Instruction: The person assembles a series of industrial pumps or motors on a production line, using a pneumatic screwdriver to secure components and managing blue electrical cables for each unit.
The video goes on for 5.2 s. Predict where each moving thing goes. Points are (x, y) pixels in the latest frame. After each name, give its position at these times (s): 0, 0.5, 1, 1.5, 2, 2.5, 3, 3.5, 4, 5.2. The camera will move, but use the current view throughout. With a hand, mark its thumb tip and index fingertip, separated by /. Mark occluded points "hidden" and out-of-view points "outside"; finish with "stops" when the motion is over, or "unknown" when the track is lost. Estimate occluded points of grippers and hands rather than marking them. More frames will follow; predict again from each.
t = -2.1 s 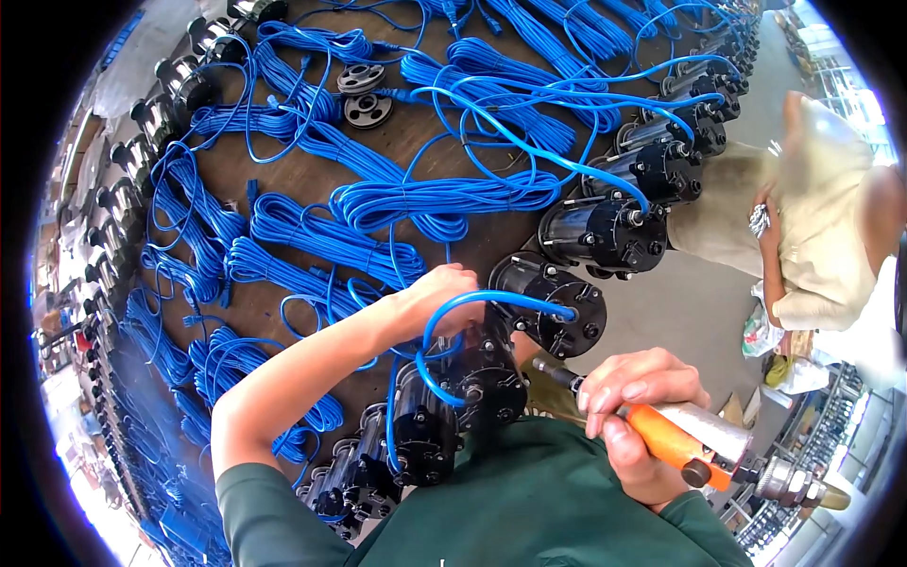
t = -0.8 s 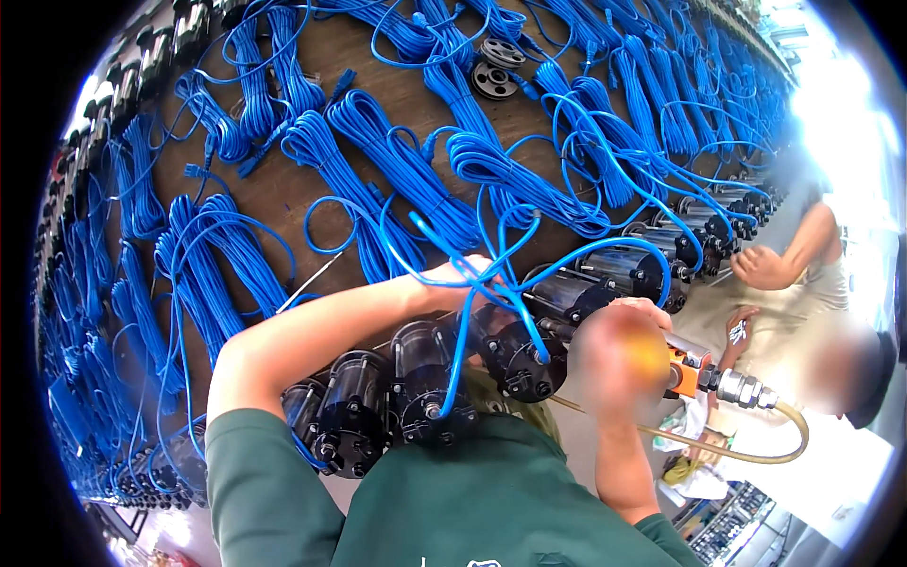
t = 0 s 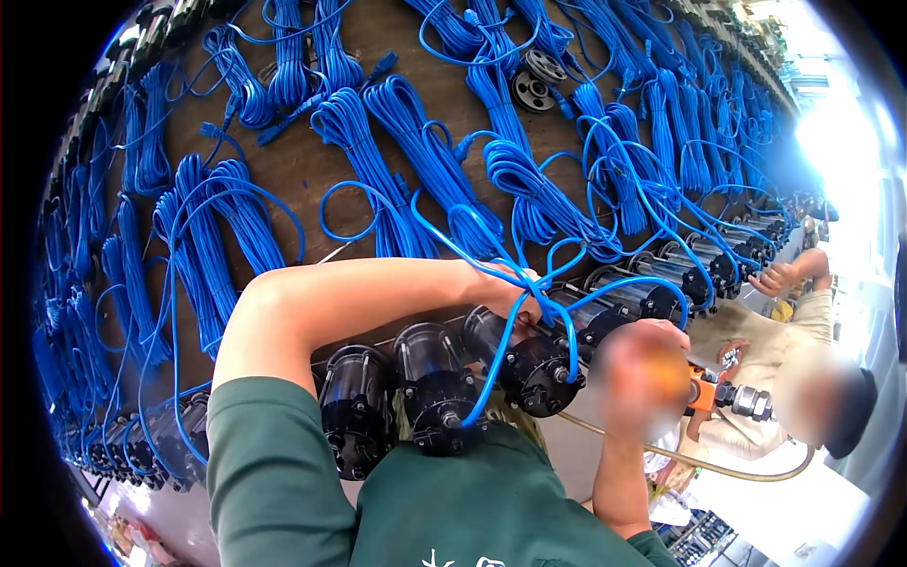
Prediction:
orange pneumatic screwdriver with air hose: (683, 388) (658, 382) (701, 484) (606, 434) (612, 424) (606, 421) (584, 400) (568, 354) (567, 341) (676, 403)
left hand: (515, 319)/(527, 320) (507, 315)/(513, 318) (466, 330)/(478, 324) (469, 329)/(471, 322) (471, 327)/(470, 319) (468, 324)/(472, 316) (383, 309)/(365, 294) (472, 449)/(467, 441) (495, 366)/(481, 361) (517, 325)/(526, 322)
right hand: (625, 353)/(650, 328) (621, 361)/(641, 329) (644, 458)/(690, 434) (550, 404)/(562, 389) (554, 403)/(565, 379) (545, 400)/(560, 377) (526, 387)/(531, 382) (511, 371)/(512, 371) (512, 361)/(498, 352) (619, 398)/(621, 386)

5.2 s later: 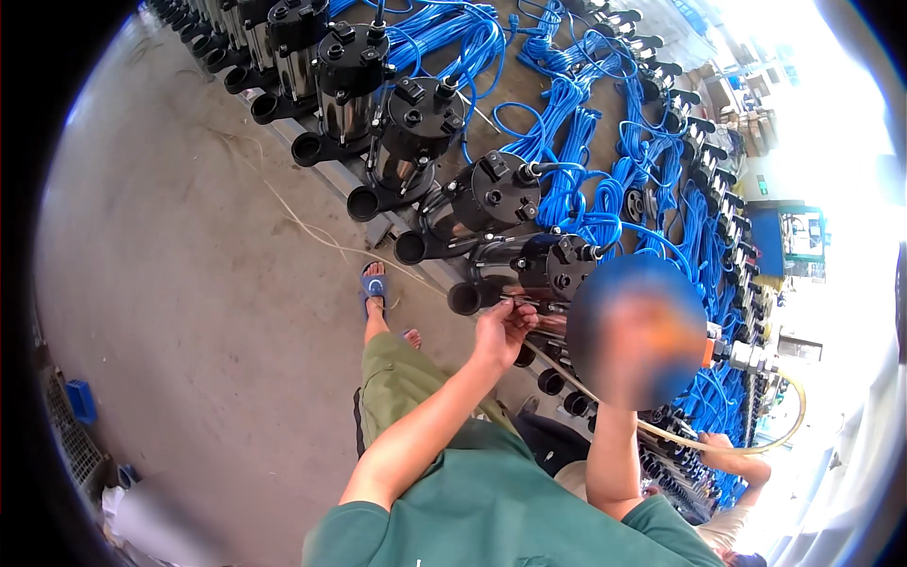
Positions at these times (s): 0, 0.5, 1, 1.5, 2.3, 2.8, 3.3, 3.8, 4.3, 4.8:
orange pneumatic screwdriver with air hose: (677, 342) (661, 319) (663, 297) (647, 261) (666, 268) (681, 392) (647, 353) (642, 353) (722, 435) (721, 379)
left hand: (506, 299)/(516, 302) (525, 308)/(494, 267) (515, 300)/(499, 238) (503, 297)/(489, 239) (509, 320)/(506, 314) (511, 324)/(510, 318) (510, 323)/(510, 317) (528, 323)/(523, 320) (605, 257)/(606, 257) (550, 298)/(555, 316)
right hand: (630, 313)/(643, 292) (612, 301)/(622, 282) (607, 277)/(621, 252) (604, 241)/(620, 206) (643, 256)/(666, 233) (656, 366)/(684, 339) (621, 339)/(631, 324) (624, 347)/(643, 321) (705, 407)/(720, 403) (694, 351)/(710, 350)

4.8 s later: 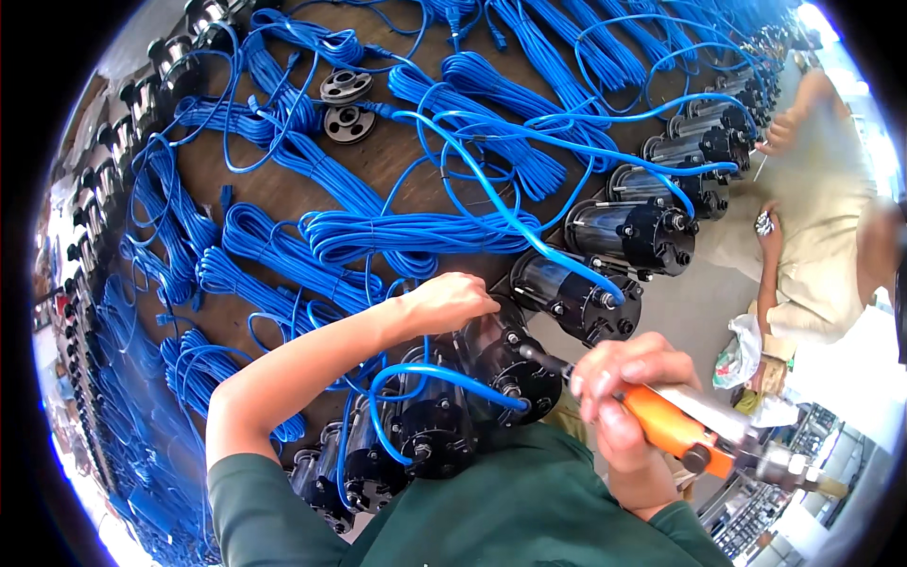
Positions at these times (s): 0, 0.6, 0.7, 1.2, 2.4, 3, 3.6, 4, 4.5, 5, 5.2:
orange pneumatic screwdriver with air hose: (672, 425) (616, 389) (610, 391) (606, 371) (534, 446) (774, 505) (714, 456) (641, 411) (618, 485) (488, 421) (571, 465)
left hand: (470, 315)/(493, 307) (488, 324)/(485, 308) (491, 316)/(485, 303) (460, 349)/(464, 339) (426, 316)/(428, 305) (540, 359)/(551, 351) (520, 304)/(528, 299) (517, 303)/(525, 295) (536, 328)/(465, 373) (539, 316)/(459, 332) (537, 320)/(461, 343)
right hand: (600, 397)/(625, 370) (551, 365)/(557, 337) (543, 364)/(549, 337) (547, 360)/(553, 319) (470, 429)/(457, 427) (757, 488)/(773, 507) (680, 446)/(674, 442) (600, 411)/(588, 409) (540, 479)/(509, 491) (450, 426)/(414, 424) (517, 460)/(484, 465)

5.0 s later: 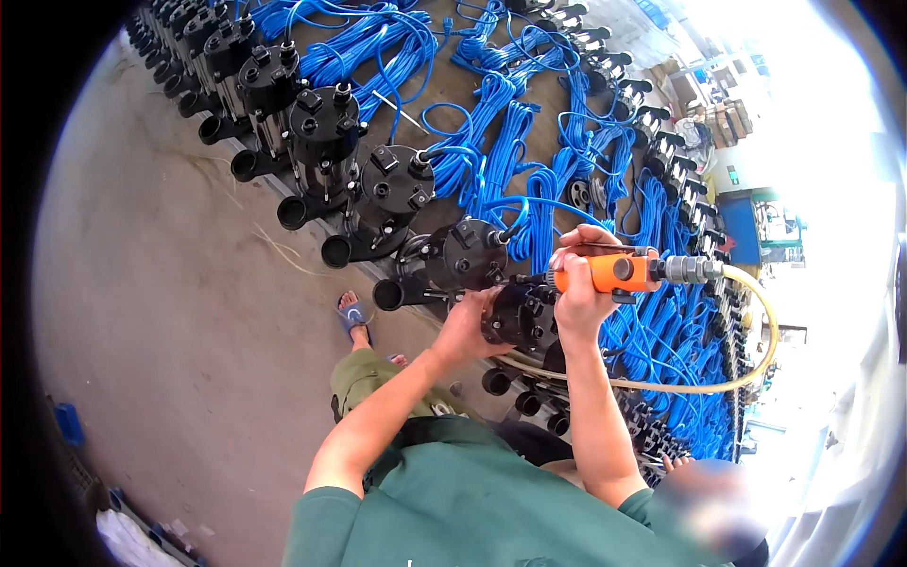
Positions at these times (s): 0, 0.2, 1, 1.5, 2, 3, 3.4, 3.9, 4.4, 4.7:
orange pneumatic screwdriver with air hose: (609, 272) (606, 335) (607, 370) (640, 353) (610, 282) (640, 420) (602, 384) (596, 381) (713, 425) (716, 406)
left hand: (507, 347)/(493, 282) (507, 346)/(491, 284) (499, 341)/(484, 279) (495, 336)/(480, 278) (486, 329)/(463, 266) (491, 353)/(490, 344) (489, 353)/(490, 348) (497, 358)/(493, 349) (496, 352)/(497, 344) (498, 355)/(501, 347)
right hand: (570, 256)/(585, 230) (551, 314)/(563, 282) (567, 351)/(581, 333) (608, 324)/(626, 303) (593, 280)/(606, 264) (620, 401)/(642, 381) (581, 375)/(590, 363) (574, 378)/(589, 358) (688, 404)/(712, 374) (701, 381)/(728, 349)

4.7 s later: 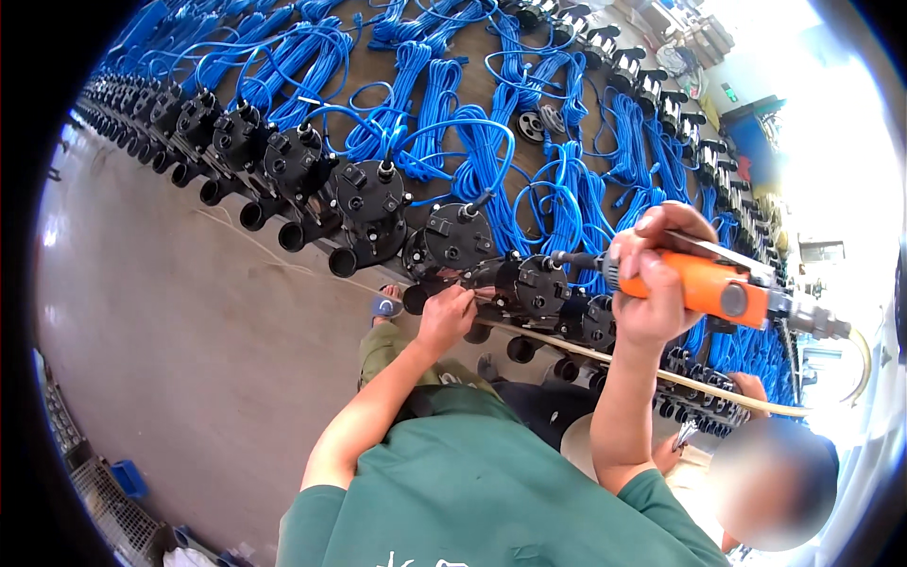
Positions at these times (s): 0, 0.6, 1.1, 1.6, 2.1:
orange pneumatic screwdriver with air hose: (690, 283) (613, 294) (580, 307) (579, 302) (578, 298)
right hand: (652, 251)/(675, 195) (556, 276)/(566, 226) (528, 296)/(535, 253) stops

